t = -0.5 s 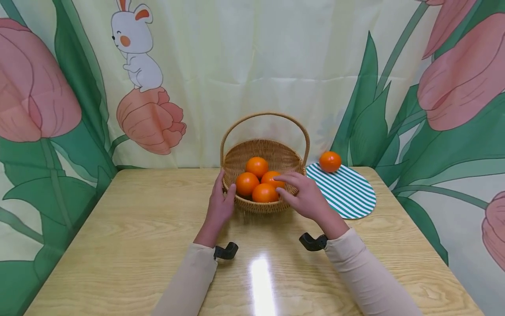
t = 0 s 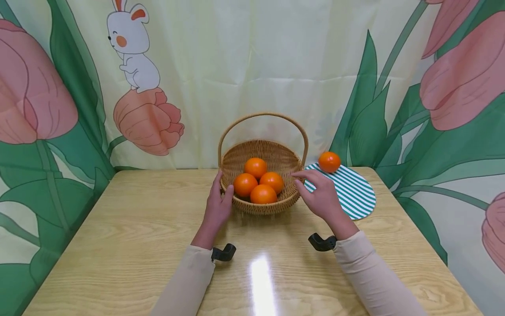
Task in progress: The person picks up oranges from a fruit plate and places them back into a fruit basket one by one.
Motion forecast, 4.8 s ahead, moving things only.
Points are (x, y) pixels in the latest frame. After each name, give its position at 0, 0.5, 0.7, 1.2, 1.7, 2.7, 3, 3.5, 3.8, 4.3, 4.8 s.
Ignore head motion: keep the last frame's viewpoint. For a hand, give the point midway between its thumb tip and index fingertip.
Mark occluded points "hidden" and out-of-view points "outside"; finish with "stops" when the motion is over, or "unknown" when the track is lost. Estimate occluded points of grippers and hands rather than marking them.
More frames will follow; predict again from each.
right hand: (297, 179) (306, 175) (310, 174) (316, 170) (319, 164) (327, 160) (327, 158) (327, 159) (329, 160) stops

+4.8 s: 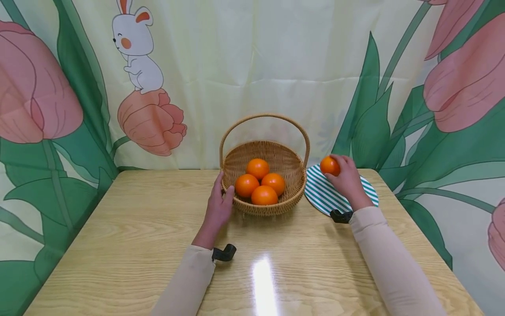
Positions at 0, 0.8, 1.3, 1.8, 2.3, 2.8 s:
orange: (331, 166) (326, 166) (321, 165) (308, 169) (298, 172) (293, 175)
right hand: (332, 165) (328, 166) (322, 166) (308, 172) (298, 175) (293, 177)

